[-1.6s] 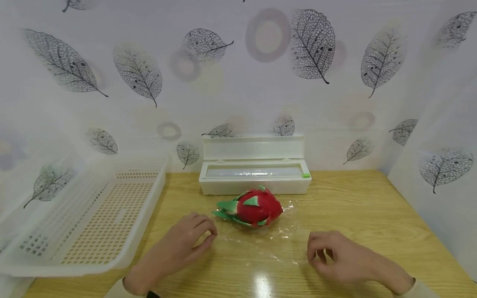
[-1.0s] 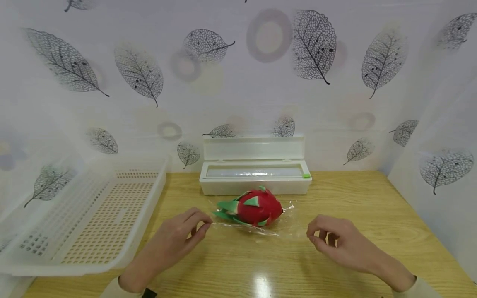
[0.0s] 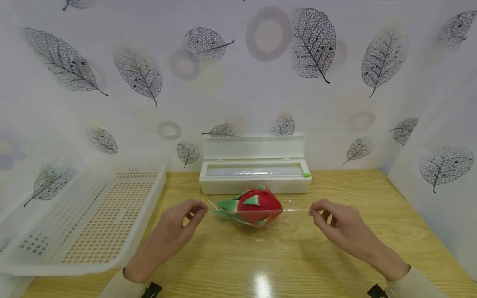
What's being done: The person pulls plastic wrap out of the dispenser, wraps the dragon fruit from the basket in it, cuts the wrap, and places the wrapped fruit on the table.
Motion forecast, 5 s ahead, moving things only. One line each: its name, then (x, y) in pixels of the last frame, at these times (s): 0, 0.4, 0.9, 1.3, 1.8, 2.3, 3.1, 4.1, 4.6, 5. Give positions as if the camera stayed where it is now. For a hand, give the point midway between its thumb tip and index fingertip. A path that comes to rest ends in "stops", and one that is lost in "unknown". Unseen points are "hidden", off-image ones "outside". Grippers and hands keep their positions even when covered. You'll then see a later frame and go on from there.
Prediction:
clear plastic wrap sheet: (258, 217) (258, 214) (258, 211) (257, 208) (256, 208) (255, 205) stops
left hand: (206, 214) (205, 204) (205, 198) (206, 194) (209, 189) (212, 187) (216, 187) (222, 181) (239, 191) (239, 194)
right hand: (312, 217) (313, 211) (310, 204) (309, 199) (306, 196) (300, 192) (283, 186) (287, 188) (266, 196) (265, 197)

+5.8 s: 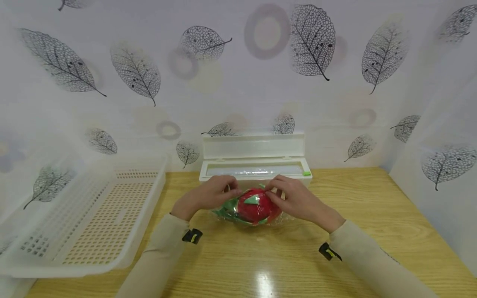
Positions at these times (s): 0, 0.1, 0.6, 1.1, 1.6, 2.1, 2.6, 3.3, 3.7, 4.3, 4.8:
left hand: (240, 194) (240, 195) (239, 193) (239, 191) (239, 191) (242, 195) (238, 187) (219, 194) (227, 202) (226, 193) (225, 194)
right hand: (266, 195) (266, 195) (265, 193) (266, 194) (267, 192) (268, 195) (270, 190) (288, 190) (282, 202) (304, 178) (307, 178)

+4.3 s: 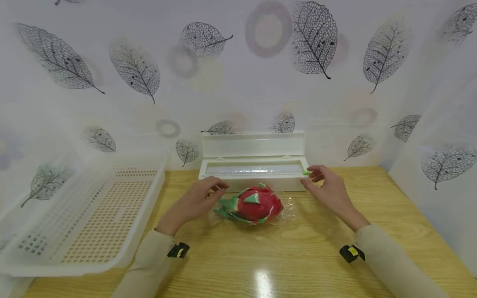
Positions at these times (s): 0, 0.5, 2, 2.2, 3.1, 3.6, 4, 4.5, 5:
green slide cutter tab: (306, 173) (306, 172) (302, 172) (302, 172) (293, 172) stops
left hand: (226, 192) (225, 192) (234, 200) (228, 191) (205, 176) (248, 170) (281, 171) (285, 177) (285, 177)

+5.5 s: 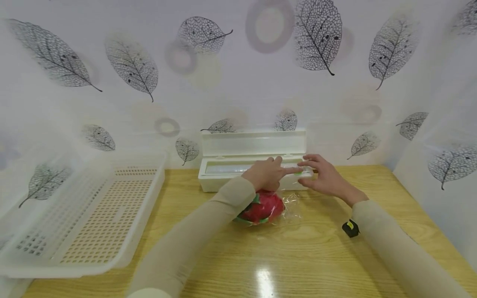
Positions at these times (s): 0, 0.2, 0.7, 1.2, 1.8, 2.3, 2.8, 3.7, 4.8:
green slide cutter tab: (297, 172) (296, 172) (294, 172) (288, 173) (286, 172) (285, 172) (285, 172) (281, 173) (279, 173)
left hand: (288, 175) (288, 175) (288, 174) (284, 176) (281, 176) (284, 176) (284, 176) (282, 174) (279, 175)

